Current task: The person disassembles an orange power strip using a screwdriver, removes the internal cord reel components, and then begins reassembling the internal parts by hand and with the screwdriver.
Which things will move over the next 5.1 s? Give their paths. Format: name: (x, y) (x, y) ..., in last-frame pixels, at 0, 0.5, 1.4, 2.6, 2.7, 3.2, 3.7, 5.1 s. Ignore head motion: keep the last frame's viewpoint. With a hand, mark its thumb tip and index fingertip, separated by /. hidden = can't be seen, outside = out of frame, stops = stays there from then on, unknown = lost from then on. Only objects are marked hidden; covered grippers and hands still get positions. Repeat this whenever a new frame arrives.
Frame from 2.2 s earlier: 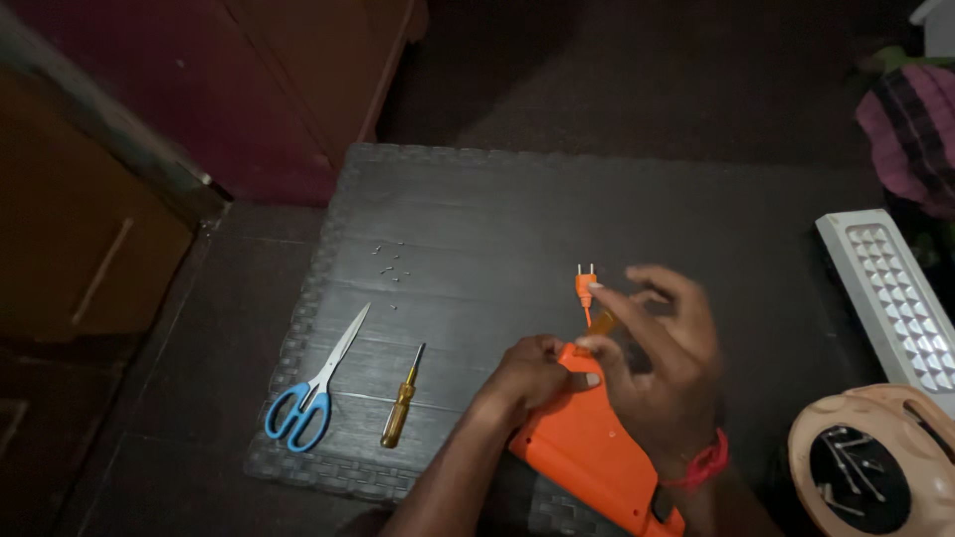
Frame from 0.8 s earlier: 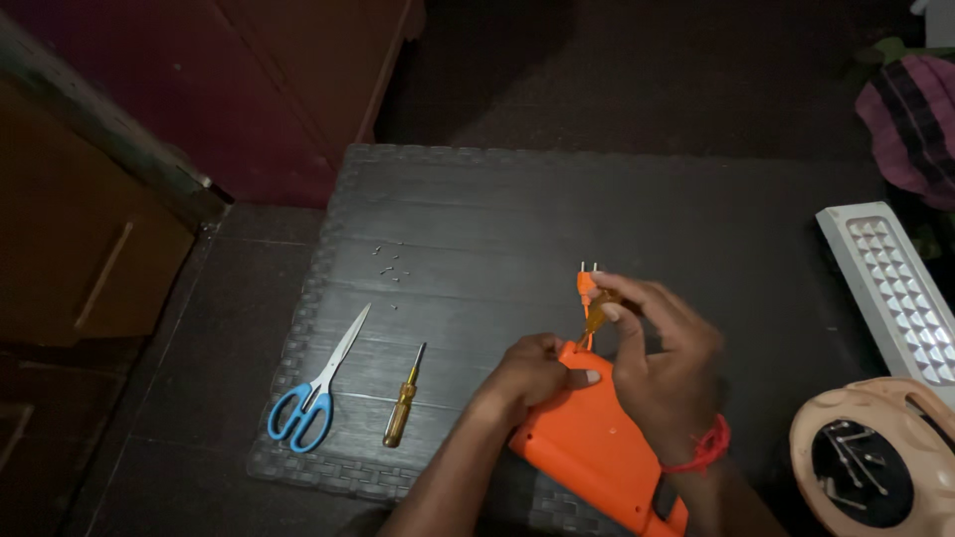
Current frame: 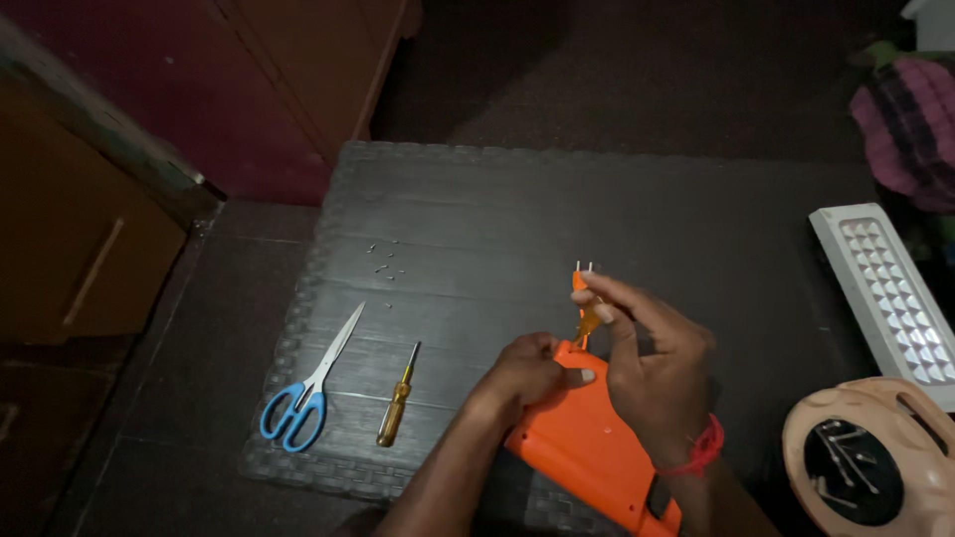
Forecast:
yellow-handled screwdriver: (586, 324) (590, 325) (596, 315) (604, 317) (605, 320) (607, 314) (604, 315) (611, 321)
right hand: (605, 300)/(589, 272) (600, 302)/(596, 273) (614, 304)/(600, 275) (610, 303)/(604, 268) (612, 304)/(611, 268) (616, 307)/(606, 274) stops

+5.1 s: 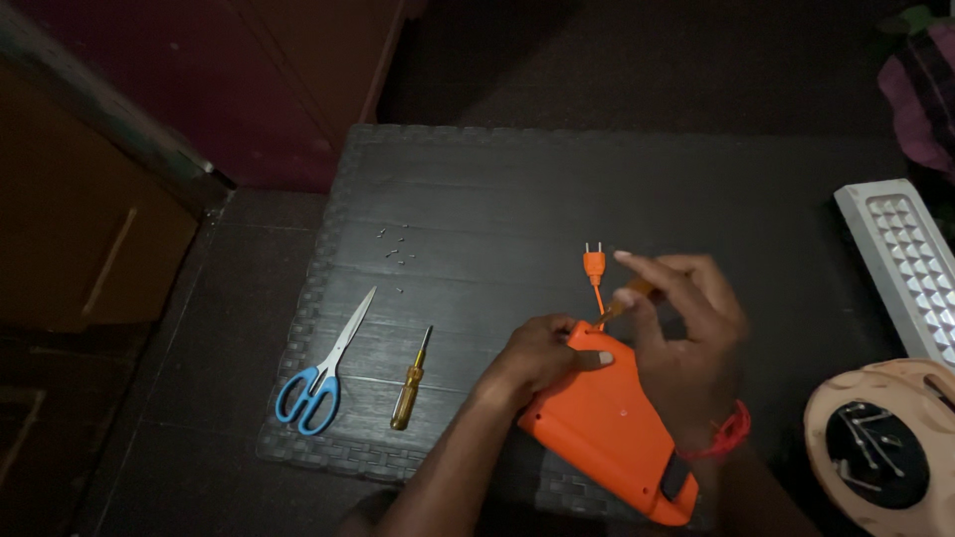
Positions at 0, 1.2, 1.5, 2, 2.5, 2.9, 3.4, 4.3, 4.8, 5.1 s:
orange power strip cover: (609, 422) (606, 358) (618, 374) (617, 381) (607, 404) (603, 408) (602, 422) stops
yellow-handled screwdriver: (625, 300) (684, 303) (737, 274) (776, 278) (705, 285) (660, 298) (631, 298) (601, 306) (611, 305) (615, 306)
orange cord with plug: (594, 270) (683, 253) (687, 275) (711, 298) (696, 331) hidden hidden (739, 331) stops
left hand: (609, 359)/(595, 341) (581, 291)/(572, 278) (601, 329)/(585, 296) (609, 339)/(600, 293) (607, 350)/(591, 317) (604, 351)/(591, 330) (607, 363)/(601, 349) stops
right hand: (630, 289)/(623, 256) (650, 289)/(667, 275) (715, 263)/(719, 236) (761, 267)/(745, 246) (768, 272)/(729, 267) (686, 282)/(666, 268) (623, 290)/(641, 250) (618, 303)/(591, 266) (622, 285)/(621, 258) (632, 286)/(611, 270)

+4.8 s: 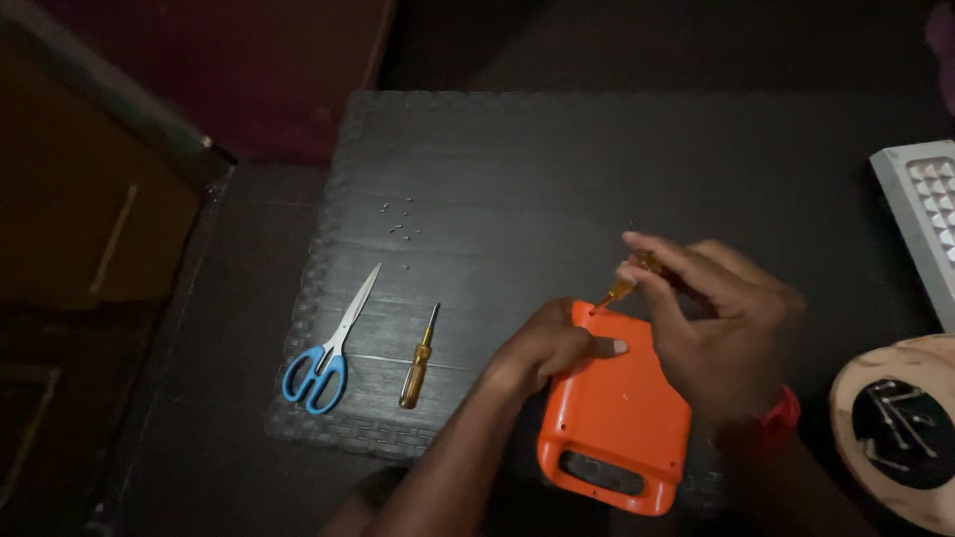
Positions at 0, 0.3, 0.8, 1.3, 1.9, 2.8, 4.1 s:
right hand: (638, 261)/(637, 233) (648, 263)/(626, 246) (619, 277)/(619, 243) (634, 267)/(603, 260) (637, 271)/(634, 235) (648, 257)/(657, 229) (618, 272)/(621, 256)

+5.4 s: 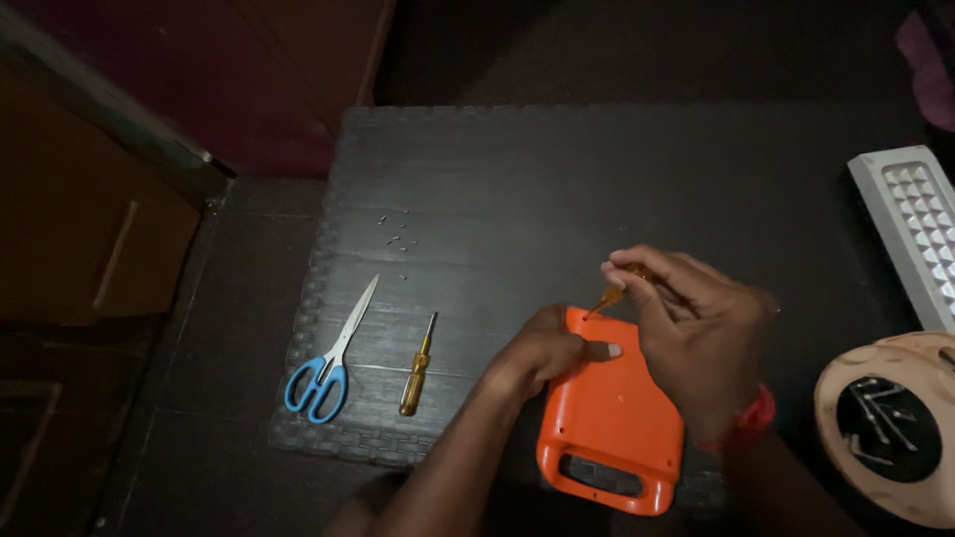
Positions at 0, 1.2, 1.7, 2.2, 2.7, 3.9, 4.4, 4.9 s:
orange power strip cover: (615, 407) (601, 362) (571, 281) (597, 227) (614, 221) (741, 208) (733, 215) (719, 209)
yellow-handled screwdriver: (613, 294) (739, 266) (592, 346) (629, 302) (640, 297) (834, 278) (736, 357) (694, 288)
orange cord with plug: hidden (693, 343) (604, 169) (646, 139) (560, 262) (560, 262) (560, 262) (549, 277)
left hand: (615, 349)/(607, 340) (591, 276)/(588, 283) (514, 245)/(534, 240) (569, 270)/(584, 293) (557, 292)/(556, 288) (501, 302)/(484, 287) (516, 276)/(486, 232) (554, 305)/(519, 234)
right hand: (625, 264)/(618, 248) (792, 228)/(775, 203) (562, 390)/(582, 350) (594, 311)/(608, 298) (598, 305)/(619, 298) (837, 250)/(836, 209) (782, 270)/(798, 247) (694, 297)/(693, 262)

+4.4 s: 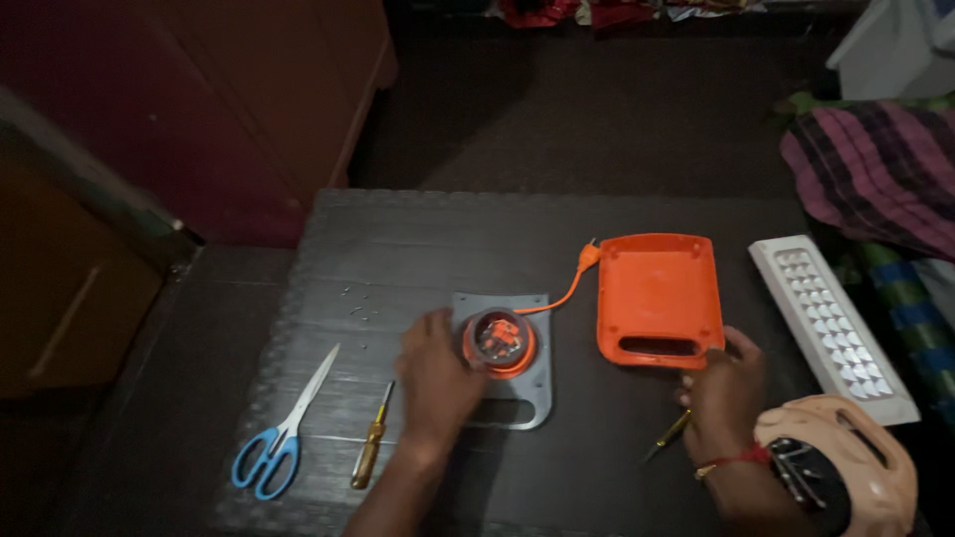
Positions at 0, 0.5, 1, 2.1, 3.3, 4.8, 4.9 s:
yellow-handled screwdriver: (675, 428) (632, 363) hidden (570, 367) hidden (605, 414) (611, 415)
orange cord with plug: (503, 348) (499, 352) (512, 359) (505, 358) (563, 340) (546, 343) (554, 343)
dark plastic reel ring: (498, 337) (500, 342) (513, 354) (540, 351) (587, 338) (568, 340) (582, 342)
gray power strip base plate: (507, 370) (507, 370) (512, 383) (512, 401) stops
left hand: (473, 350)/(447, 309) (509, 378)/(477, 311) (512, 374)/(493, 328) (530, 351)/(520, 310) (536, 351)/(539, 339) (564, 373)/(534, 322) (567, 379)/(539, 341)
right hand: (704, 347)/(717, 327) (634, 371)/(630, 339) (560, 378)/(549, 336) (521, 388)/(536, 314) (611, 305)/(572, 340) (596, 317)/(571, 325) (605, 314)/(571, 328)

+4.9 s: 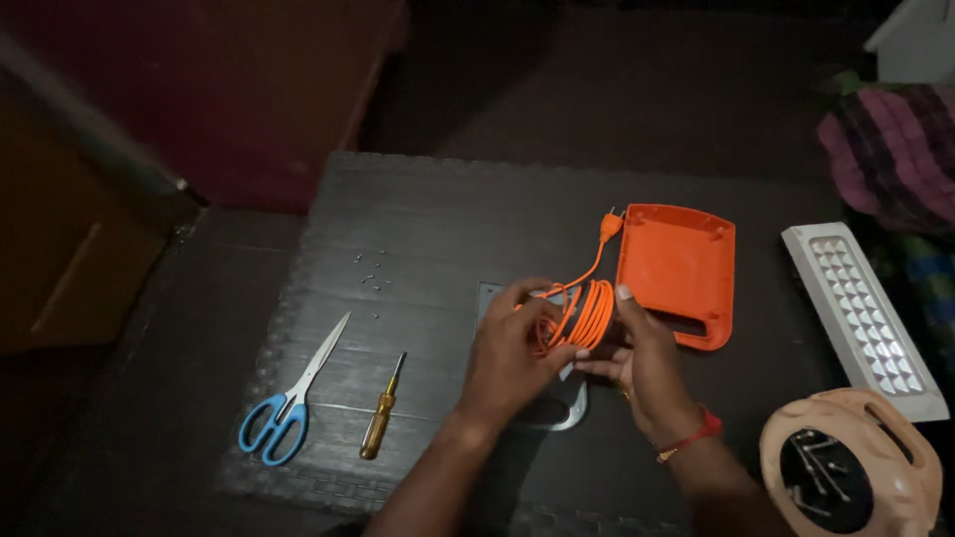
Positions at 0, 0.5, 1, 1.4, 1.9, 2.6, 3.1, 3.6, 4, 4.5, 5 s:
yellow-handled screwdriver: (628, 394) (621, 394) (591, 356) (602, 371) (615, 387) (610, 373) (621, 386) stops
orange cord with plug: (582, 316) (548, 315) (538, 317) (552, 323) (557, 314) (547, 314) (545, 327) (531, 311) (530, 332) stops
dark plastic reel ring: (601, 318) (594, 315) (566, 330) (582, 322) (583, 319) (599, 316) (628, 317) (575, 331) (465, 286) (442, 296) (461, 295)
left hand: (585, 355)/(557, 315) (522, 316)/(506, 274) (542, 323)/(531, 298) (549, 315)/(532, 296) (572, 336)/(554, 321) (549, 320)/(527, 267) (560, 344)/(550, 294) (588, 374)/(567, 288) (493, 303)/(450, 266) (460, 315)/(415, 275) (466, 315)/(455, 278)
right hand: (627, 290)/(588, 303) (611, 294)/(594, 303) (552, 358)/(554, 295) (563, 325)/(582, 287) (597, 303)/(595, 292) (609, 296)/(596, 307) (667, 292)/(629, 299) (619, 299)/(574, 317) (577, 326)/(567, 323) (546, 343)/(545, 342) (645, 309)/(626, 295)

